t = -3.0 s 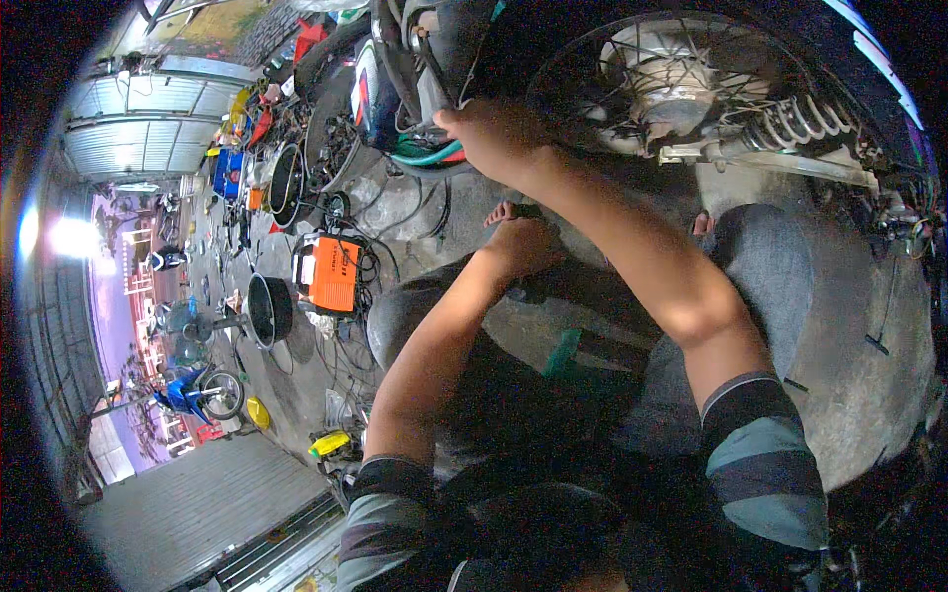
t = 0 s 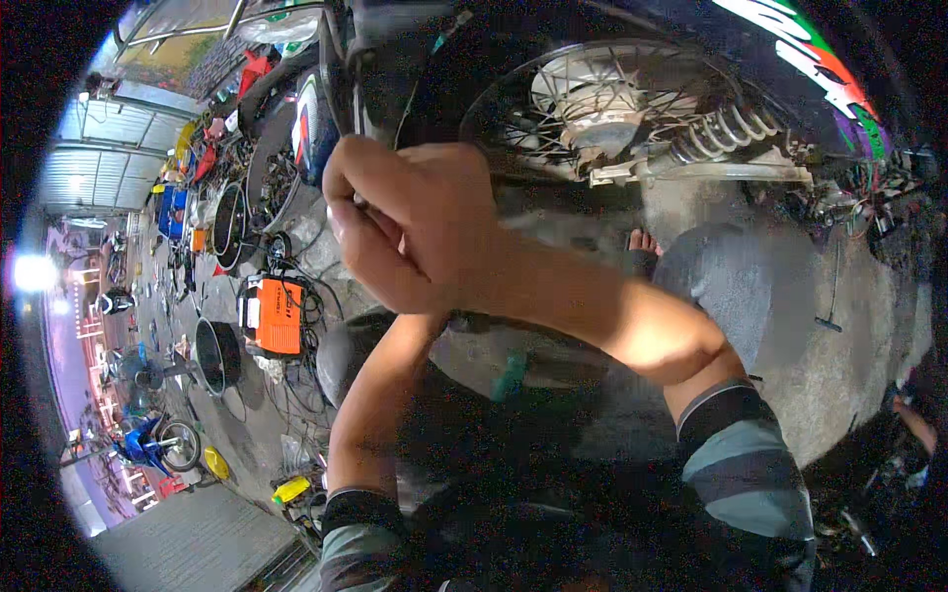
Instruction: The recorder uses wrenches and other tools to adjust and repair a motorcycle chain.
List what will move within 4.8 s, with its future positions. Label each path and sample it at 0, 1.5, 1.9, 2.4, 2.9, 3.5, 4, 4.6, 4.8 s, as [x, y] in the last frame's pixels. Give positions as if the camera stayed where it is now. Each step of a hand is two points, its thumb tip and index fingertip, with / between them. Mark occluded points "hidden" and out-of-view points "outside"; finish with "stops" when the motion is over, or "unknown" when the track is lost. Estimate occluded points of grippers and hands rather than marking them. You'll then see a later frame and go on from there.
silver open-end wrench: [338, 118] [352, 74] [348, 144] [385, 143] [348, 82] [647, 229] [752, 188] [805, 221] [803, 215]
right hand: [350, 206]/[355, 204] [356, 93]/[365, 125] [356, 245]/[370, 236] [396, 214]/[399, 200] [359, 117]/[365, 146] [649, 248]/[651, 229] [746, 188]/[739, 186] [811, 230]/[815, 222] [808, 217]/[814, 207]

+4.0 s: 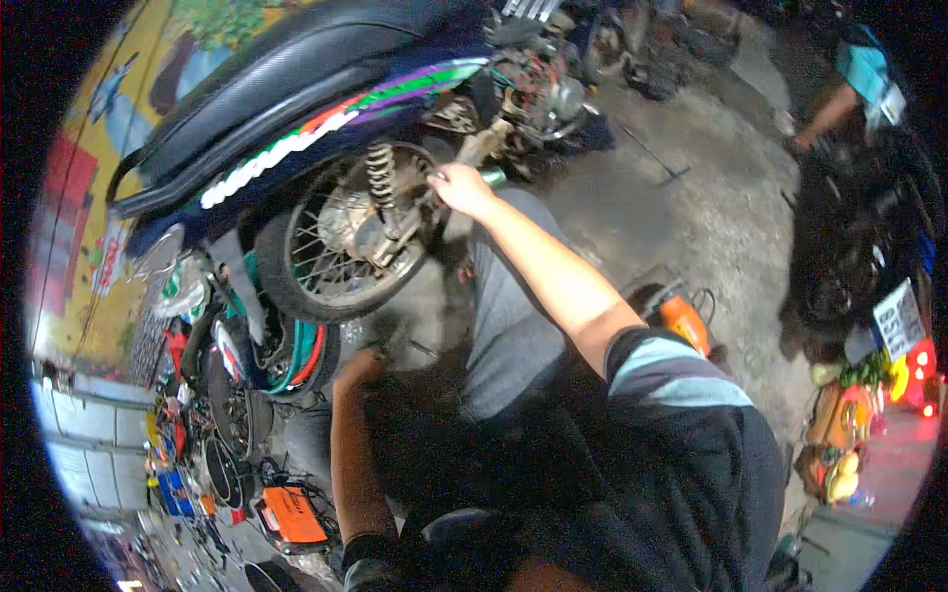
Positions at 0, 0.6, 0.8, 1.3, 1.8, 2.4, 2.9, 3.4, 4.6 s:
silver open-end wrench: [440, 176] [507, 148] [509, 147] [517, 158] [530, 149] [550, 138] [550, 133] [531, 142] [409, 219]
left hand: [388, 354]/[389, 351] [391, 361]/[388, 353] [385, 358]/[384, 351] [395, 360]/[386, 354] [399, 353]/[390, 343] [406, 355]/[397, 350] stops
right hand: [430, 180]/[438, 183] [517, 147]/[513, 140] [513, 143]/[508, 134] [530, 147]/[519, 140] [538, 136]/[533, 135] [561, 140]/[556, 146] [564, 138]/[557, 142] [527, 148]/[519, 164] [397, 209]/[402, 217]

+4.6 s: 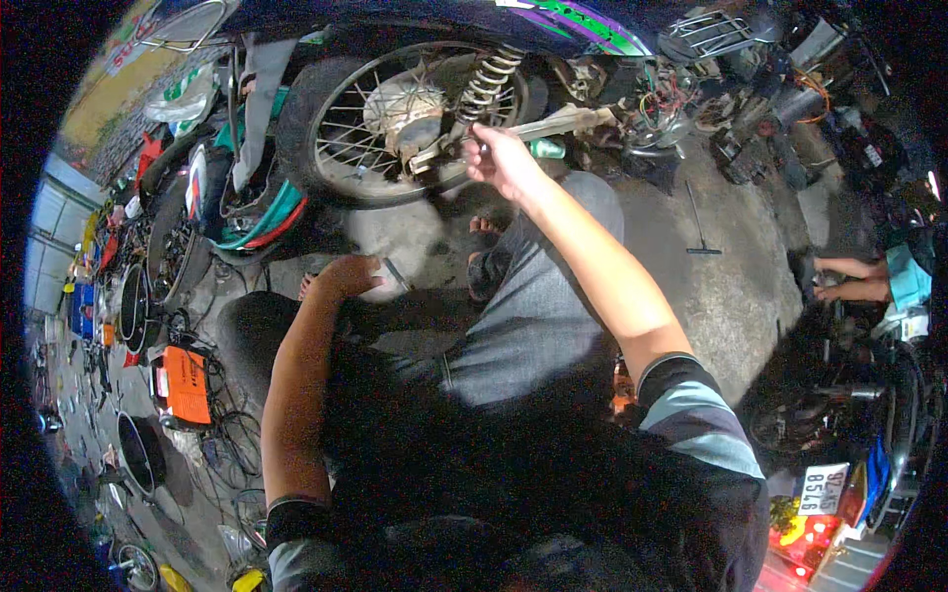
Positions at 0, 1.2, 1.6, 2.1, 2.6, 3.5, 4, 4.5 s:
silver open-end wrench: [480, 145] [498, 114] [491, 122] [458, 148] [436, 96] [483, 74] [474, 83] [463, 82]
right hand: [475, 127]/[475, 138] [495, 119]/[499, 117] [486, 128]/[495, 125] [459, 163]/[475, 140] [465, 140]/[462, 107] [497, 107]/[505, 92] [488, 116]/[494, 99] [487, 117]/[472, 107]

